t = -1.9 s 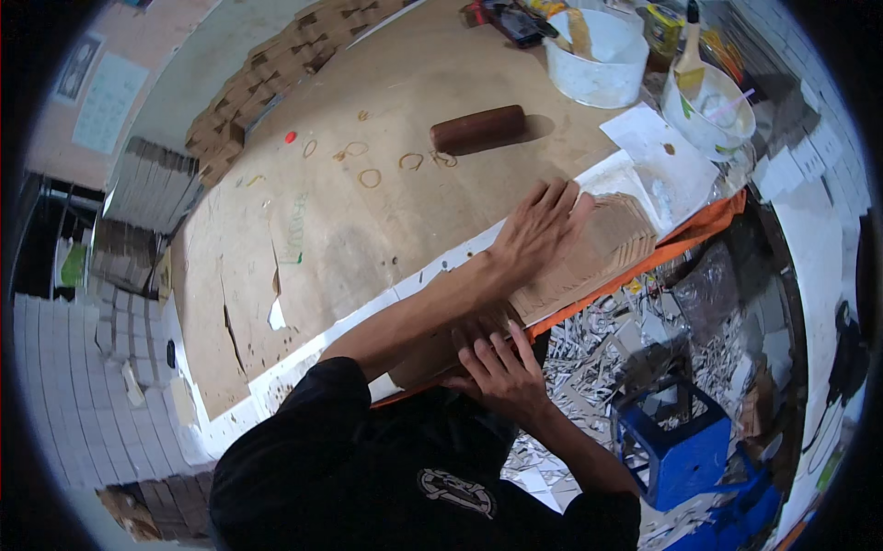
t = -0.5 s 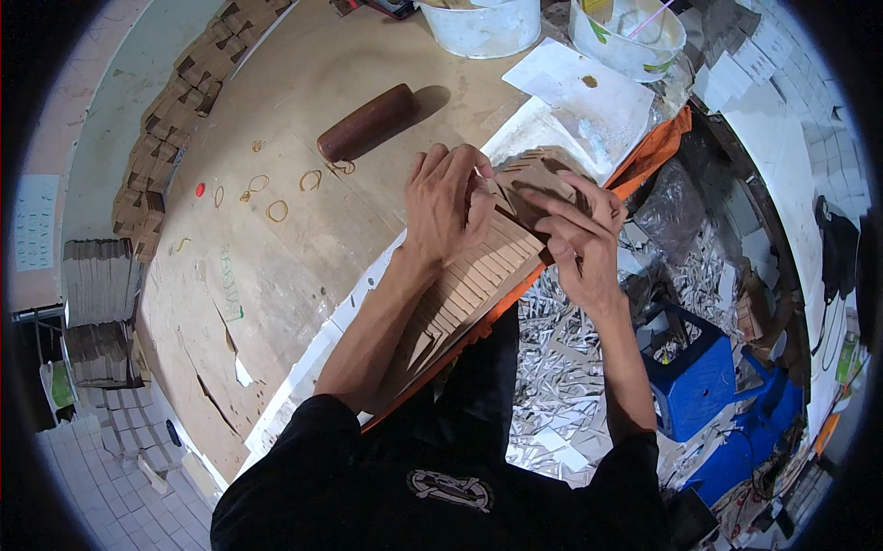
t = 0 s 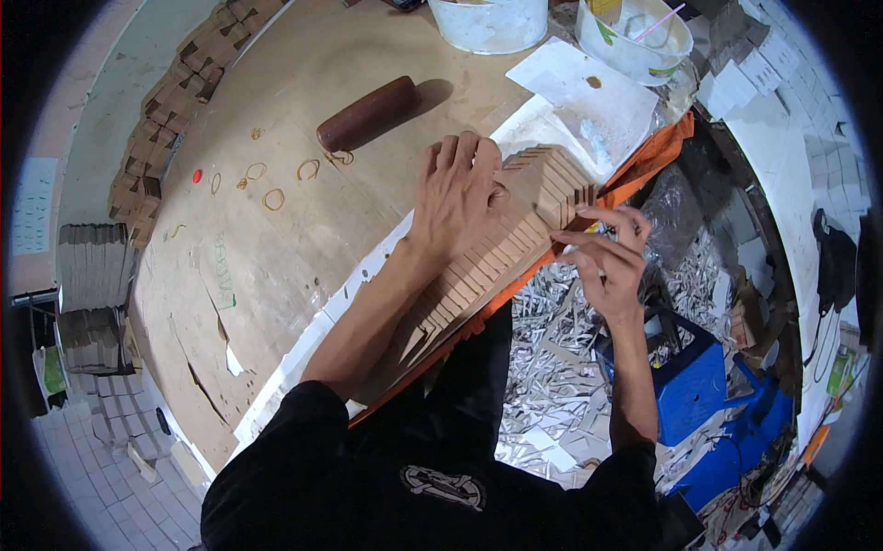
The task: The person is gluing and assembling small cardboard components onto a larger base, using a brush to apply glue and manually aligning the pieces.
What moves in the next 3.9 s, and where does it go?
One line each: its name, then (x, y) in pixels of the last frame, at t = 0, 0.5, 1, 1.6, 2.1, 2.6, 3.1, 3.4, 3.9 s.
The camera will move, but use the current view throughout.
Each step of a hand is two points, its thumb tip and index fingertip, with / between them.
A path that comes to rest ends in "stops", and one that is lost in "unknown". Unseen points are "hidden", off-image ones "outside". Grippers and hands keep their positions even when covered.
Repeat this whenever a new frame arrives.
left hand: (487, 184)/(489, 164) (493, 186)/(498, 177) (492, 186)/(493, 178) (498, 189)/(494, 176) (497, 187)/(504, 168) (491, 184)/(504, 173) (495, 186)/(503, 173) (495, 182)/(507, 171) (501, 182)/(496, 163)
right hand: (560, 254)/(560, 243) (539, 225)/(539, 203) (542, 225)/(545, 200) (527, 263)/(549, 240) (491, 274)/(510, 230) (570, 212)/(575, 196) (562, 199)/(554, 193) (559, 194)/(543, 189) (536, 295)/(550, 235)

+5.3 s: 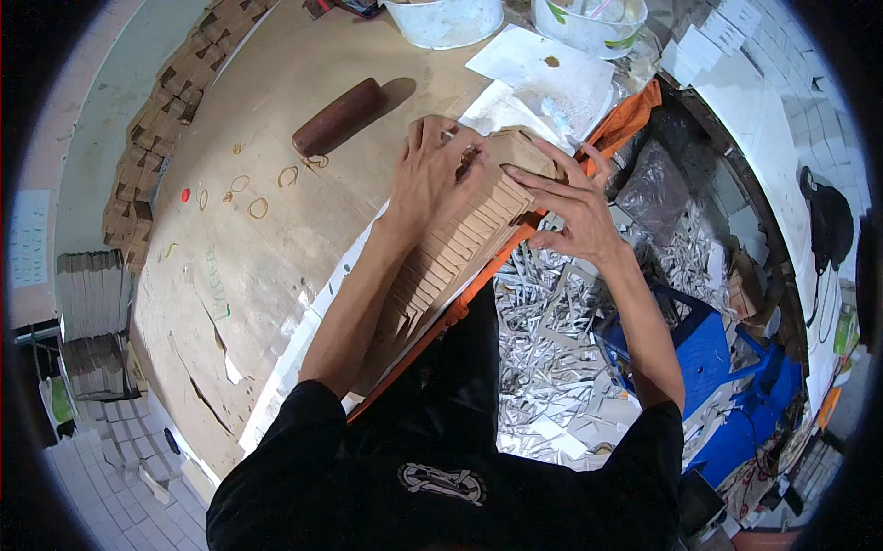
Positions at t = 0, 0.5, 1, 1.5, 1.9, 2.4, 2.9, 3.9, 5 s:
left hand: (477, 162)/(471, 139) (485, 160)/(487, 144) (486, 167)/(494, 143) (489, 156)/(471, 127) (492, 160)/(477, 130) (477, 163)/(496, 146) (483, 164)/(497, 140) (495, 156)/(483, 120) (502, 144)/(503, 136)
right hand: (518, 245)/(519, 190) (537, 185)/(540, 158) (536, 179)/(529, 165) (530, 250)/(540, 218) (414, 378)/(405, 331) (516, 187)/(523, 178) (533, 174)/(533, 160) (402, 385)/(403, 348) (554, 166)/(557, 163)

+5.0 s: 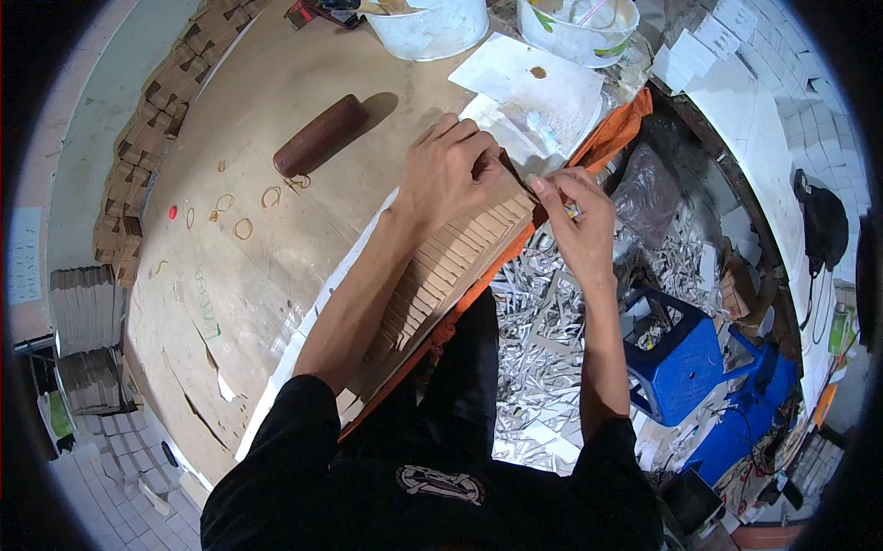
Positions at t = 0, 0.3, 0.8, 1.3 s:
left hand: (485, 160)/(487, 153) (482, 158)/(487, 147) (478, 158)/(475, 136) (448, 139)/(451, 113)
right hand: (539, 182)/(542, 178) (519, 215)/(528, 191) (553, 187)/(563, 182) (461, 231)/(494, 181)

